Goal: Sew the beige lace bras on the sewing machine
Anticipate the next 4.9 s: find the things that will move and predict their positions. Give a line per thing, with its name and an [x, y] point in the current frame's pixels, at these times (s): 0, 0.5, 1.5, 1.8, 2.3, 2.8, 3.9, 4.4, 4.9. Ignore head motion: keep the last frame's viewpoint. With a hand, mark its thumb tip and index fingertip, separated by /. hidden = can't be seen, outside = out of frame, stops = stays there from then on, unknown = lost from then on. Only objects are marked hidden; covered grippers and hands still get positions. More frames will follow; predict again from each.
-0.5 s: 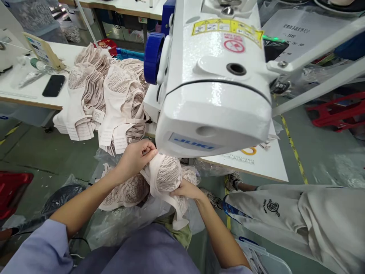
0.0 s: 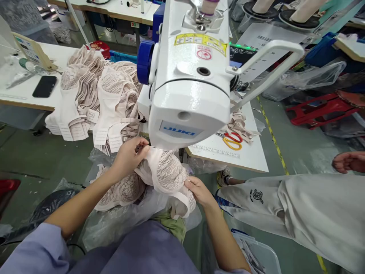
beige lace bra: [168, 177] [167, 189] [164, 165] [165, 165] [160, 165] [169, 169] [162, 169] [160, 167] [161, 164]
left hand: [147, 148]/[147, 148] [173, 216]/[169, 205] [157, 144]/[143, 145] [157, 143]/[144, 145] [151, 141]/[149, 141] [144, 146]/[144, 141] [151, 146]/[153, 145] unknown
right hand: [184, 180]/[181, 189] [169, 210]/[163, 214] [167, 153]/[166, 151] [168, 153]/[167, 150] [174, 166]/[168, 165] [195, 162]/[193, 156] [165, 153]/[164, 153] [166, 152]/[170, 161] [175, 157]/[178, 164]

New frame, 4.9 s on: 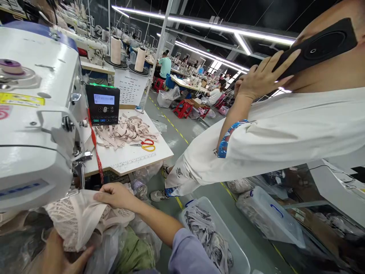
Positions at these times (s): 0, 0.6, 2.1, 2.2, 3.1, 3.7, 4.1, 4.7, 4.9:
beige lace bra: [80, 217] [98, 221] outside outside [77, 228] [59, 255] [67, 263] [89, 241] [111, 231]
left hand: [88, 239]/[89, 211] [58, 238]/[62, 225] outside outside [55, 207]/[50, 215] [36, 246]/[28, 259] outside unknown
right hand: [91, 199]/[102, 202] [131, 187]/[135, 194] outside outside [81, 201]/[94, 208] [84, 222]/[95, 221] [126, 206]/[125, 201] [132, 200]/[131, 196] [137, 201]/[139, 195]

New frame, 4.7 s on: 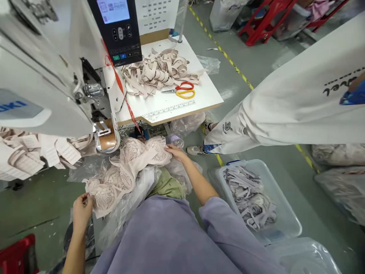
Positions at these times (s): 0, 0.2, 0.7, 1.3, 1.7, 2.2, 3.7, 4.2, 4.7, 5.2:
beige lace bra: [130, 169] [133, 168] [137, 165] [132, 174] [127, 173] stops
black thread snips on a red cord: hidden hidden hidden hidden hidden hidden hidden hidden [171, 141] [173, 153]
right hand: [163, 147]/[164, 145] [169, 149]/[171, 144] [175, 150]/[174, 147] [170, 136]/[172, 132] [22, 55]/outside outside [81, 125]/[93, 136] [146, 141]/[150, 145] [173, 128]/[172, 127] [169, 153]/[168, 152]

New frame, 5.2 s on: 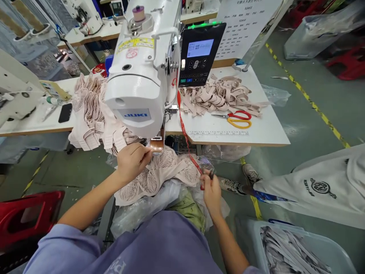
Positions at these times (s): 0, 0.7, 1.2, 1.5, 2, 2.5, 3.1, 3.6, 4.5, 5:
black thread snips on a red cord: [209, 177] [167, 162] [174, 161] [163, 139] [171, 150] [179, 162] [168, 159] hidden hidden hidden
left hand: [150, 150]/[149, 154] [148, 148]/[148, 154] [148, 139]/[142, 148] [149, 139]/[146, 147] [153, 158]/[156, 153] [156, 151]/[156, 155] [158, 152]/[157, 158] [152, 141]/[151, 148] [155, 139]/[151, 150] [155, 143]/[151, 150]
right hand: [205, 176]/[203, 173] [170, 156]/[163, 163] [168, 159]/[168, 163] [158, 140]/[158, 136] [162, 162]/[164, 167] [183, 154]/[175, 164] [172, 153]/[166, 162] [195, 170]/[197, 163] [178, 154]/[175, 151] [160, 140]/[155, 140]

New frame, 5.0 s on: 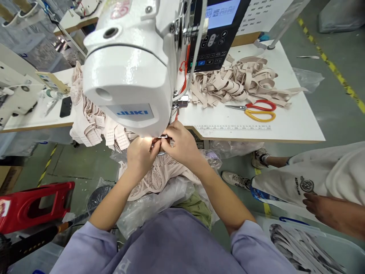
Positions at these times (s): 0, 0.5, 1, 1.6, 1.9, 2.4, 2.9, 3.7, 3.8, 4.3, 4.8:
beige lace bra: [162, 172] [162, 172] [170, 168] [176, 174] [178, 182] [154, 181] [148, 158] [154, 155] [155, 155] [158, 157] [162, 165]
left hand: [159, 140]/[154, 147] [149, 172]/[153, 168] [164, 181]/[166, 181] [182, 183]/[187, 188] [189, 187]/[195, 172] [152, 162]/[143, 166] [151, 137]/[147, 138] [147, 134]/[149, 132] [148, 134]/[150, 130] [143, 140]/[142, 135] unknown
right hand: [164, 137]/[159, 137] [205, 148]/[204, 142] [209, 166]/[207, 164] [220, 168]/[225, 176] [200, 173]/[197, 172] [160, 162]/[163, 169] [162, 143]/[180, 151] [163, 141]/[172, 148] [164, 141]/[175, 148] [168, 141]/[178, 148] [180, 160]/[188, 167]

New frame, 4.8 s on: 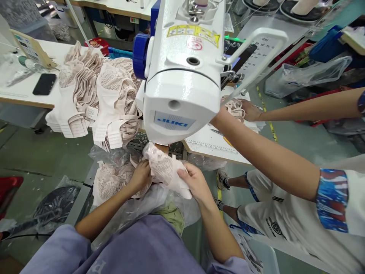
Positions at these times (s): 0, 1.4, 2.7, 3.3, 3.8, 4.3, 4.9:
beige lace bra: [164, 170] [128, 188] [161, 194] [162, 194] [159, 181] [160, 167] [157, 166]
right hand: [178, 168]/[182, 175] [109, 219]/[126, 207] unknown

